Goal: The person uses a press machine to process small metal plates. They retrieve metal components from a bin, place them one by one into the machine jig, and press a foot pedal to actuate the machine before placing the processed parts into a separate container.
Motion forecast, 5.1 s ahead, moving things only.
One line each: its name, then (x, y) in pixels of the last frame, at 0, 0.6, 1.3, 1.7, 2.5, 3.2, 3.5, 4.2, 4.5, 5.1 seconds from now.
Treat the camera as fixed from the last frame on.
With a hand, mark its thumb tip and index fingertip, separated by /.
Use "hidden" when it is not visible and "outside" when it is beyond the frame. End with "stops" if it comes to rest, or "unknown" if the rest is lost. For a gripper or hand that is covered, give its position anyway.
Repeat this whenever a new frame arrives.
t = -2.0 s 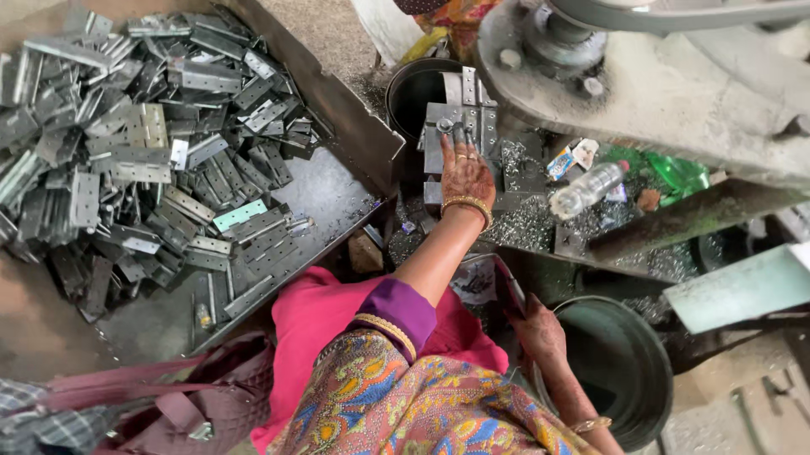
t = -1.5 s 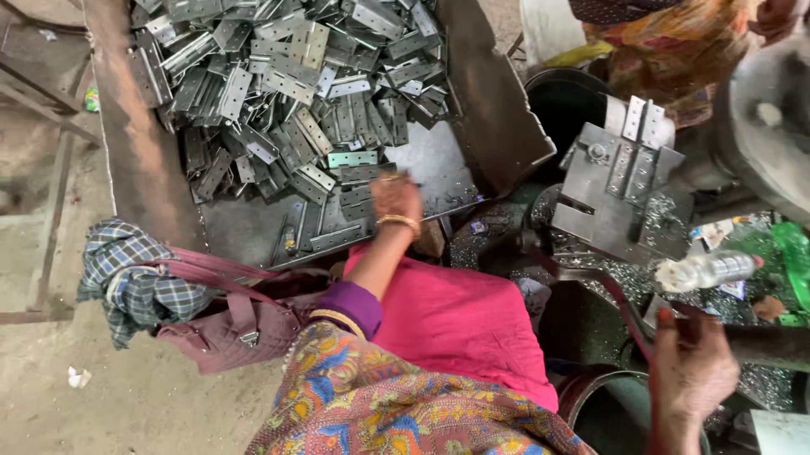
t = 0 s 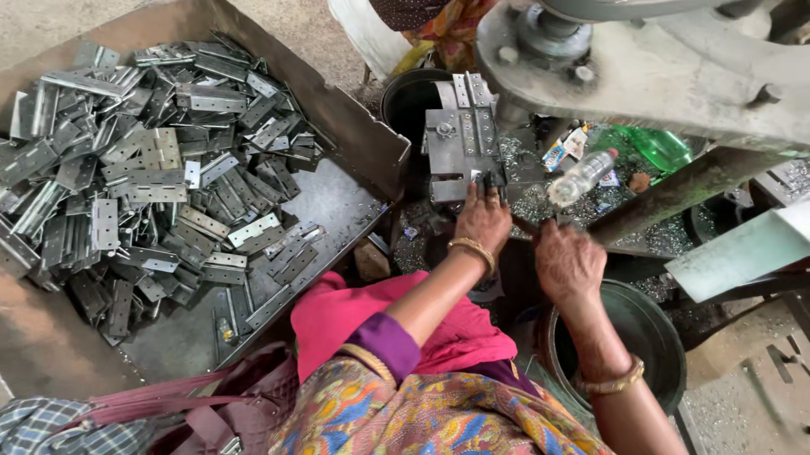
dark red machine lever: (526, 227) (526, 272) (517, 253) (519, 258) (524, 258) (516, 232) (517, 238) (523, 271) (520, 275) (525, 262)
steel hinge: (477, 131) (493, 128) (475, 113) hidden hidden hidden hidden hidden hidden hidden
steel hinge: (486, 185) (483, 169) (472, 154) (473, 119) (469, 96) hidden hidden hidden hidden hidden
steel hinge: hidden hidden hidden hidden hidden (481, 182) (478, 164) (474, 154) (469, 141) (473, 129)
steel hinge: (292, 262) (292, 262) (292, 262) (292, 262) (292, 262) (292, 262) (292, 262) (292, 262) (292, 262) (271, 276)
left hand: (505, 209)/(499, 191) (493, 191)/(479, 184) (490, 184)/(476, 170) (486, 181)/(474, 168) (481, 175)/(473, 158) (482, 207)/(473, 200) (490, 188)/(482, 187) (482, 186)/(477, 186) (480, 177)/(474, 160) (480, 152)/(478, 138)
right hand: (538, 236)/(550, 233) (529, 294)/(546, 289) (528, 269)/(546, 265) (527, 284)/(545, 281) (536, 276)/(559, 265) (528, 238)/(544, 226) (530, 259)/(550, 250) (524, 291)/(539, 287) (522, 296)/(537, 291) (530, 286)/(546, 279)

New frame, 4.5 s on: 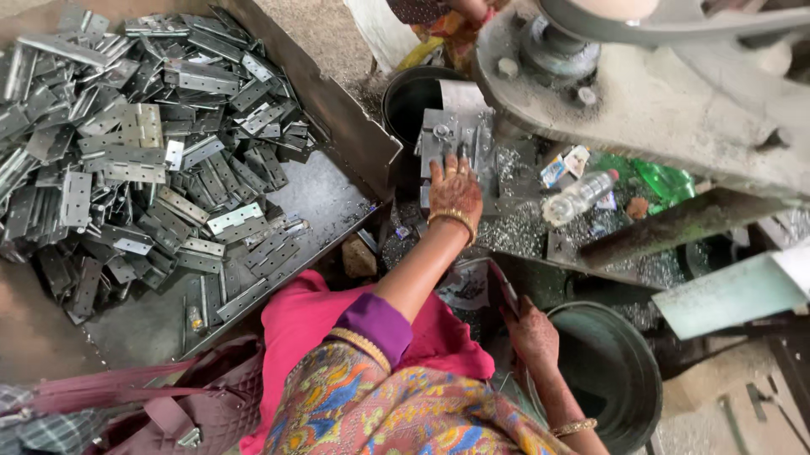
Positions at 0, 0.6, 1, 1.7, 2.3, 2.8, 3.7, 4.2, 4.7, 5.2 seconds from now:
dark red machine lever: (504, 286) (510, 274) (487, 252) (499, 239) (506, 268) (504, 283) (507, 268) (506, 269) (509, 267) (501, 251)
steel hinge: (464, 144) (470, 133) (470, 141) (470, 141) (470, 141) (473, 123) (474, 109) (478, 119) (475, 106) hidden
steel hinge: (272, 257) (248, 265) (236, 270) (465, 181) (474, 172) (469, 165) (473, 151) (474, 156) (473, 142) hidden
left hand: (473, 183)/(469, 165) (476, 157)/(474, 142) (262, 264)/(263, 268) (465, 195)/(465, 178) (483, 197)/(470, 180) (481, 193)/(472, 177) (476, 187)/(472, 175) (476, 192)/(469, 182) (478, 178)/(470, 164) (473, 224)/(475, 209)
right hand: (503, 308)/(519, 304) (512, 299)/(529, 293) (516, 254)/(530, 247) (522, 243)/(535, 235) (505, 286)/(529, 275) (504, 305)/(521, 301) (507, 288)/(521, 280) (512, 297)/(512, 274) (515, 292)/(533, 290) (512, 266)/(528, 259)

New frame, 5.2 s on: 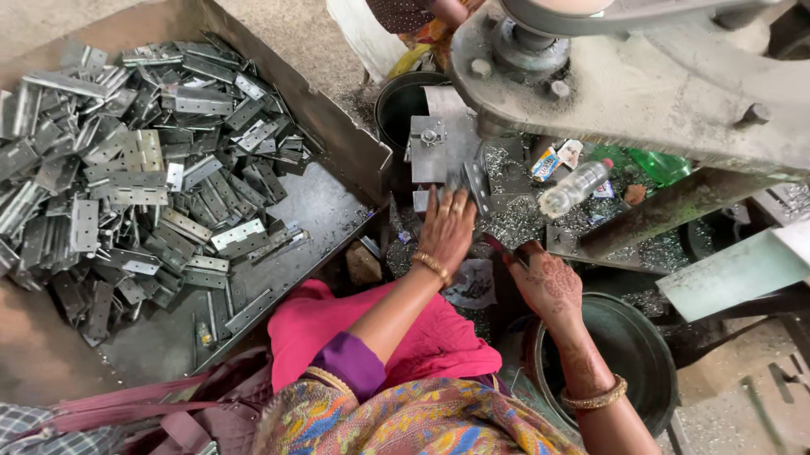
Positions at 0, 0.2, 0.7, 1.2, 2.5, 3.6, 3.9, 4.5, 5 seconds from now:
dark red machine lever: (496, 245) (498, 245) (499, 246) (506, 252) (507, 260) (501, 243) (510, 250) (507, 243) (491, 241)
steel hinge: (473, 186) (497, 181) (463, 182) (463, 172) (457, 153) (463, 146) stops
steel hinge: hidden hidden hidden hidden hidden hidden hidden (324, 242) (309, 250)
left hand: (467, 221)/(469, 206) (492, 204)/(496, 192) (473, 219)/(467, 206) (472, 202)/(465, 193) (466, 186)/(457, 178) (336, 205)/(335, 211) (313, 244)/(307, 231) (343, 252)/(337, 232) (300, 249)/(304, 248)
right hand: (507, 259)/(524, 251) (505, 256)/(522, 248) (504, 265)/(523, 253) (513, 279)/(528, 273) (514, 284)/(535, 282) (541, 252)/(554, 249) (552, 253)/(567, 253) (541, 236)/(561, 234) (523, 253)/(537, 250)

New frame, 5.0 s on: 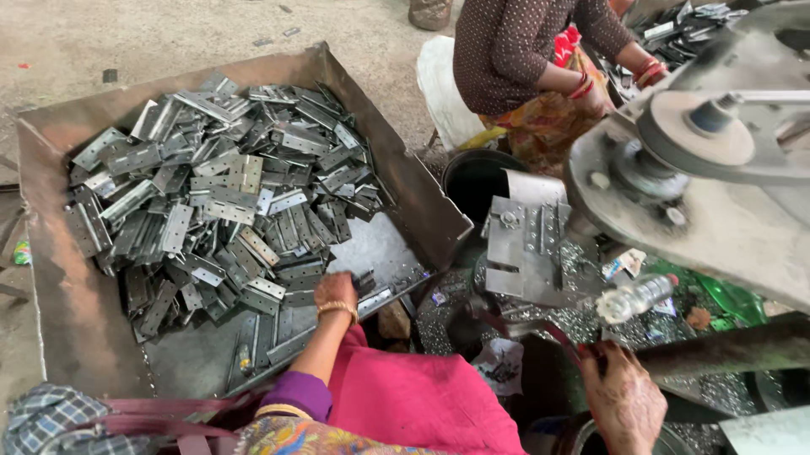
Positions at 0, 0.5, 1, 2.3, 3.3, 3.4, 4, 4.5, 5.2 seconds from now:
dark red machine lever: (549, 329) (557, 330) (551, 374) (549, 377) (551, 338) (555, 343) (549, 344) (553, 370) (553, 356)
steel hinge: (543, 229) (543, 229) (545, 229) (541, 190) hidden hidden hidden hidden hidden
steel hinge: (354, 286) (532, 262) (533, 264) (533, 232) hidden hidden hidden hidden hidden
steel hinge: hidden hidden hidden hidden (539, 280) (558, 261) (526, 252) (536, 251) (531, 243)
left hand: (348, 283)/(350, 283) (544, 266)/(533, 259) (533, 289)/(528, 275) (535, 262)/(528, 245) (547, 299)/(549, 292) (550, 287)/(566, 270) (535, 284)/(525, 273) (544, 281)/(539, 266) (537, 279)/(532, 270)
right hand: (584, 351)/(596, 350) (579, 345)/(590, 342) (550, 397)/(571, 390) (550, 401)/(568, 400) (568, 354)/(577, 358) (566, 351)/(575, 356) (557, 370)/(573, 372) (554, 391)/(568, 394) (554, 389)/(568, 392)

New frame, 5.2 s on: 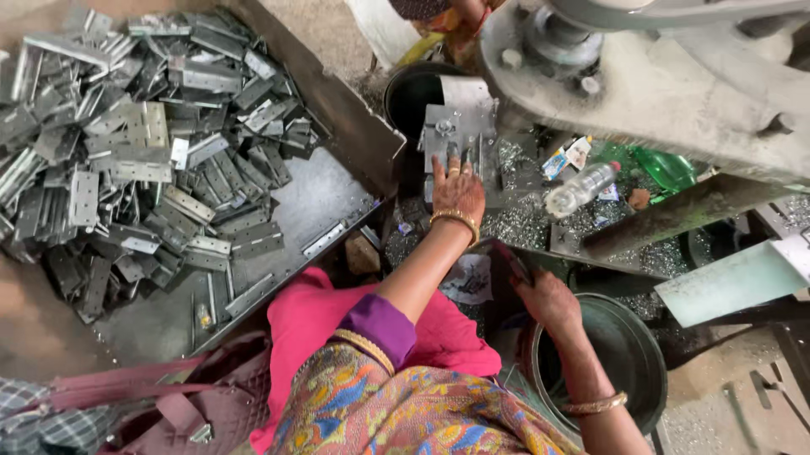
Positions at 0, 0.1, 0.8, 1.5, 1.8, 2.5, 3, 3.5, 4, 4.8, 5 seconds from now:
dark red machine lever: (509, 259) (505, 270) (501, 256) (492, 230) (489, 225) (493, 236) (501, 233) (511, 237) (496, 242) stops
steel hinge: (468, 152) (470, 147) (463, 133) (480, 137) stops
steel hinge: hidden hidden hidden hidden hidden hidden (310, 232) (332, 221) (332, 224) (333, 231) (368, 219)
steel hinge: hidden hidden hidden hidden hidden hidden hidden hidden hidden (333, 231) (368, 219)
left hand: (478, 187)/(473, 180) (474, 176)/(469, 173) (469, 164)/(460, 154) (310, 227)/(308, 215) (324, 225)/(312, 211) (313, 240)/(307, 232) (307, 253)/(291, 237) (323, 236)/(318, 230) (324, 229)/(320, 212) (315, 233)/(317, 223) (354, 215)/(349, 197)
right hand: (512, 289)/(527, 288) (508, 289)/(524, 290) (508, 281)/(525, 277) (526, 232)/(540, 230) (525, 228)/(537, 227) (522, 241)/(535, 239) (536, 239)/(547, 240) (552, 246)/(564, 245) (537, 257)/(549, 245) (532, 249)/(544, 246) (529, 246)/(539, 249)

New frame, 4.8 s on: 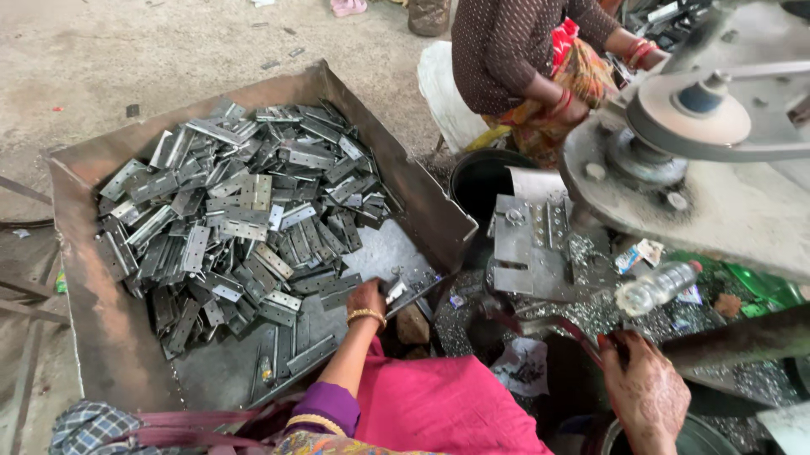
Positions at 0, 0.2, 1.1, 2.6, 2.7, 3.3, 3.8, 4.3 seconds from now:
dark red machine lever: (567, 326) (565, 327) (569, 343) (564, 363) (570, 362) (573, 332) (568, 336) (572, 355)
steel hinge: (549, 224) (549, 224) (538, 204) (516, 178) (521, 177) hidden hidden hidden
steel hinge: (395, 293) (432, 287) (537, 242) (531, 211) (533, 213) (532, 207) (541, 208) (535, 178)
steel hinge: (395, 293) (432, 287) hidden hidden hidden (541, 242) (534, 242) (536, 233)
left hand: (379, 293)/(381, 284) (419, 282)/(416, 264) (535, 263)/(529, 253) (532, 246)/(527, 231) (534, 245)/(527, 233) (557, 256)/(546, 241) (538, 272)/(531, 255) (541, 264)/(536, 247)
right hand: (603, 340)/(615, 337) (600, 336)/(610, 340) (569, 366)/(590, 363) (564, 385)/(580, 383) (569, 378)/(589, 376) (584, 341)/(599, 333) (571, 364)/(590, 362) (577, 376)/(600, 369)

